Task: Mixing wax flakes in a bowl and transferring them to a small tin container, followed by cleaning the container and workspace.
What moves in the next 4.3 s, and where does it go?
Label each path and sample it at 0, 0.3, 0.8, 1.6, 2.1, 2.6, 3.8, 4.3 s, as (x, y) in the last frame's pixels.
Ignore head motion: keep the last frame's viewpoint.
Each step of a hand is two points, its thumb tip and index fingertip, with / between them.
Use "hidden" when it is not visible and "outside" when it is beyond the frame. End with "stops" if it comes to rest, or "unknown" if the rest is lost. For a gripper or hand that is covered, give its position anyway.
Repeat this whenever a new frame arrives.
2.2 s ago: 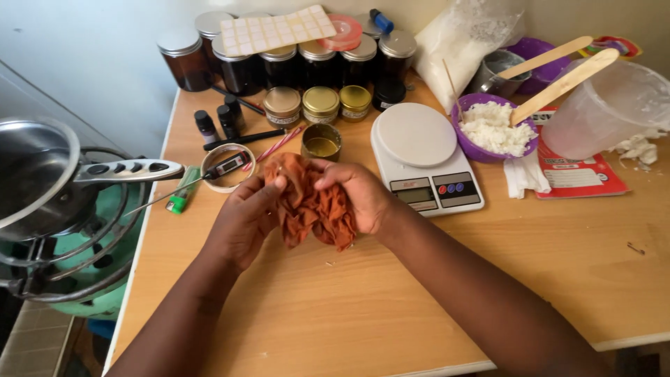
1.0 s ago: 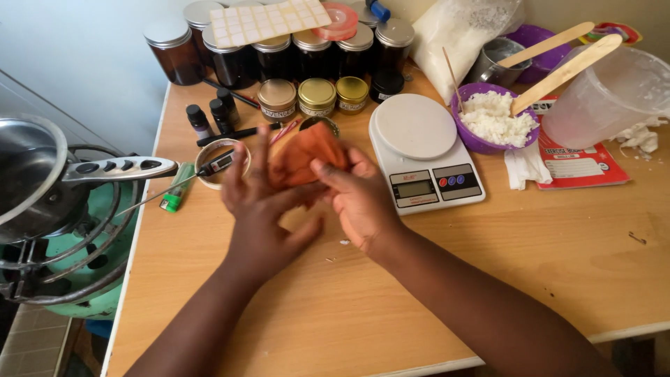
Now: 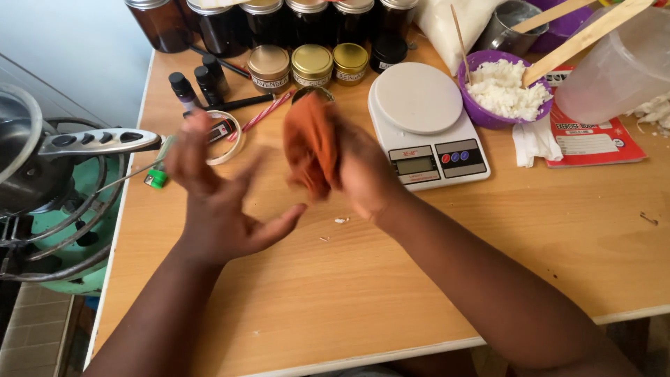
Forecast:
orange cloth: (312, 145) (309, 127) (267, 183) (279, 173) (280, 171) (477, 215) (425, 209) (274, 193)
left hand: (305, 203)/(271, 149) (334, 252)/(313, 143) (275, 166)/(156, 119) (266, 187)/(227, 112) (268, 180)/(251, 167) (222, 152)/(211, 133) (178, 140)/(179, 130) (162, 135)/(165, 126)
right hand: (328, 113)/(301, 116) (324, 122)/(307, 108) (266, 195)/(252, 180) (291, 145)/(286, 170) (298, 155)/(290, 112) (480, 207)/(474, 186) (429, 227)/(421, 216) (290, 199)/(269, 205)

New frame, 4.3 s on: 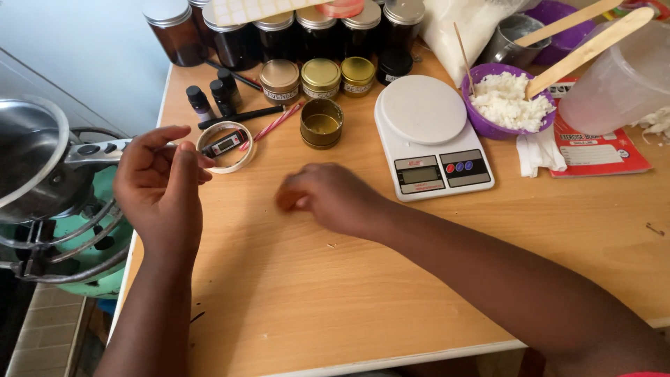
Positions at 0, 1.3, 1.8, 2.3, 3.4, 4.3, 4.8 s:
orange cloth: (287, 198) (222, 373) (330, 184) (330, 291) (422, 247) (534, 221) (421, 309)
left hand: (185, 143)/(189, 134) (108, 134)/(106, 122) (144, 137)/(147, 129) (144, 137)/(147, 128) (191, 144)/(198, 140) (218, 155)/(213, 137) (221, 157)/(215, 139)
right hand: (302, 204)/(282, 209) (234, 357)/(238, 374) (351, 180)/(320, 172) (329, 305)/(350, 310) (431, 226)/(398, 244) (549, 205)/(525, 221) (437, 326)/(417, 301)

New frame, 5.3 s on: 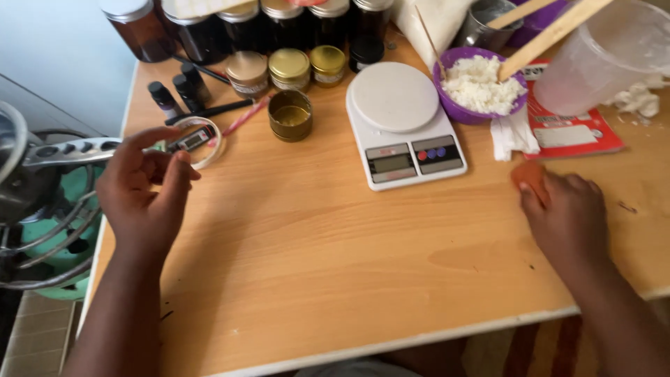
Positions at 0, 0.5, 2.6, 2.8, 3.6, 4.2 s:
orange cloth: (530, 179) (395, 244) hidden hidden (635, 132) (635, 132)
left hand: (182, 149)/(178, 134) (179, 150)/(174, 135) (177, 150)/(173, 136) (181, 149)/(178, 136) (190, 154)/(197, 153) (195, 155)/(204, 156)
right hand: (528, 188)/(543, 196) (402, 263)/(392, 240) unknown

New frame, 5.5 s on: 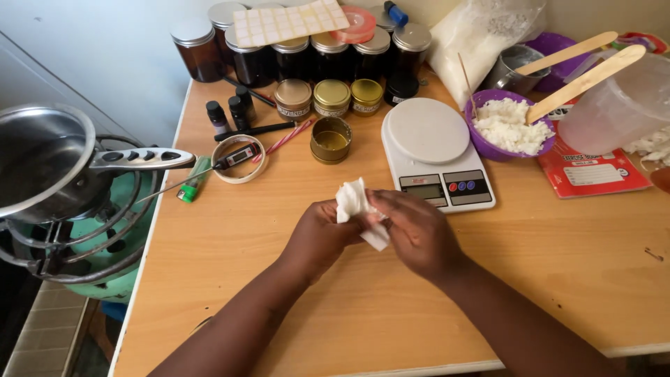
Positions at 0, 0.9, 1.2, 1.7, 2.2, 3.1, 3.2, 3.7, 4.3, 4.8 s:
black digital probe thermometer: (237, 157) (235, 154) (238, 155) (247, 148) (254, 157) (250, 143) (240, 163) (228, 195) (232, 188) (236, 181)
white tissue: (359, 209) (569, 148) (572, 159) (572, 159) (572, 159) (572, 159) (572, 159) (572, 159) (567, 153) (396, 159)
left hand: (379, 223)/(377, 211) (102, 170)/(103, 181) (125, 167)/(127, 180) (164, 180)/(162, 178) (212, 183)/(202, 176) (223, 179)/(202, 152) (251, 177)/(232, 147) (230, 198)/(224, 217) (259, 164)/(236, 170) (372, 174)/(366, 161)
right hand: (382, 215)/(368, 197) (553, 154)/(594, 127) (409, 153)/(413, 133) (255, 175)/(239, 166) (270, 162)/(249, 146) (246, 153)/(238, 135) (236, 157)/(233, 138) (460, 121)/(454, 120) (564, 171)/(572, 175) (429, 155)/(423, 136)

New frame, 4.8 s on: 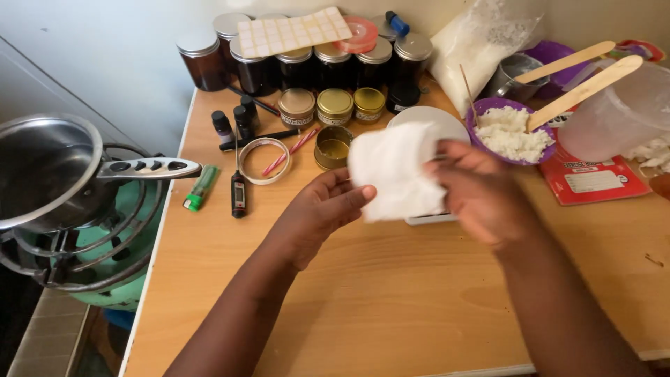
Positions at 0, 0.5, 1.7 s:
white tissue: (396, 172) (345, 206) (419, 156)
left hand: (372, 188)/(366, 173) (344, 194)/(347, 185) (274, 146)/(282, 151)
right hand: (428, 167)/(422, 148) (369, 200)/(368, 182) (440, 151)/(437, 142)

